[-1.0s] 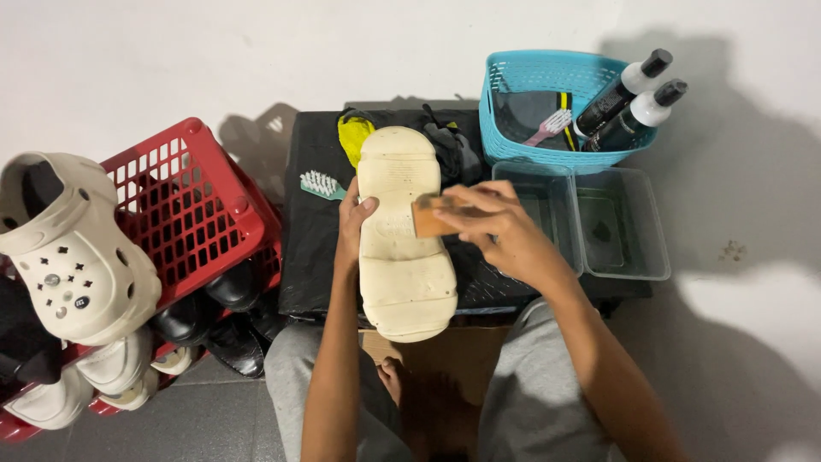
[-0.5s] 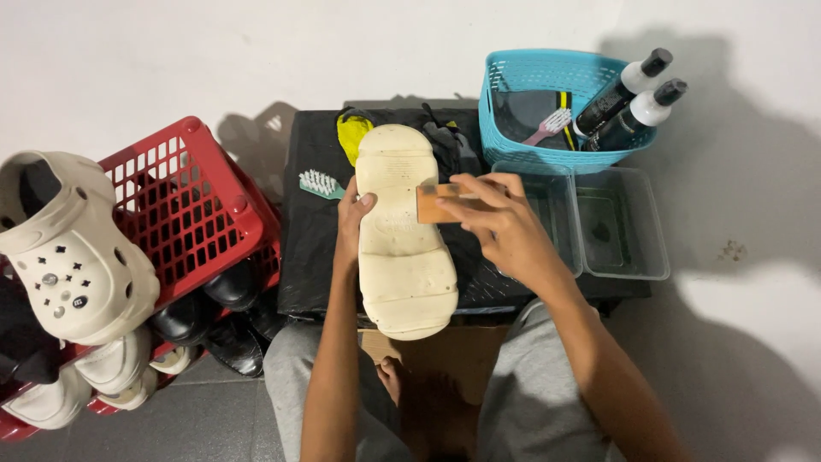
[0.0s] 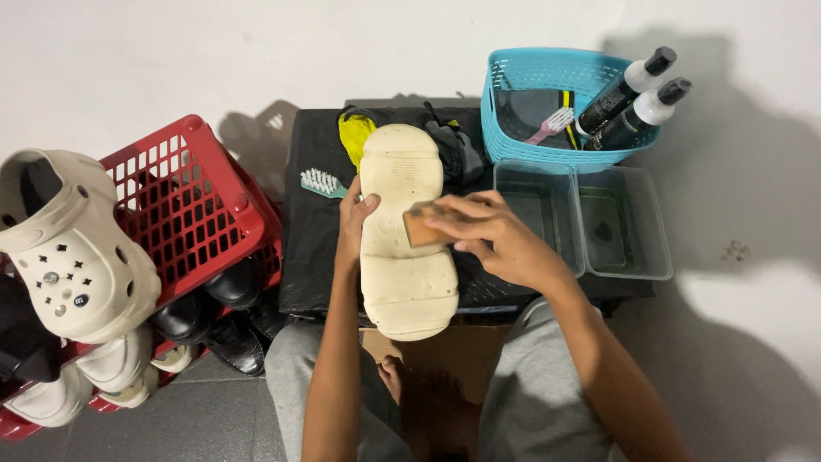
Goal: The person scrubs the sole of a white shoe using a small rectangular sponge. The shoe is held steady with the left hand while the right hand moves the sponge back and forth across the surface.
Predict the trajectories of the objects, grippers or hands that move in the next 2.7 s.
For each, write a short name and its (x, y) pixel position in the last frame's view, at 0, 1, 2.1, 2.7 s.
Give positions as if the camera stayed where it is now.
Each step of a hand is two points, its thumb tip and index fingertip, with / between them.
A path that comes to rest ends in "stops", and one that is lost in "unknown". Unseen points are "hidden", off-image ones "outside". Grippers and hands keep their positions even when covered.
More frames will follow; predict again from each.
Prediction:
orange rectangular sponge: (428, 226) (424, 213) (436, 207) (442, 203)
right hand: (459, 240)/(429, 222) (453, 229)/(427, 222) (459, 225)/(440, 211) (472, 225)/(447, 201)

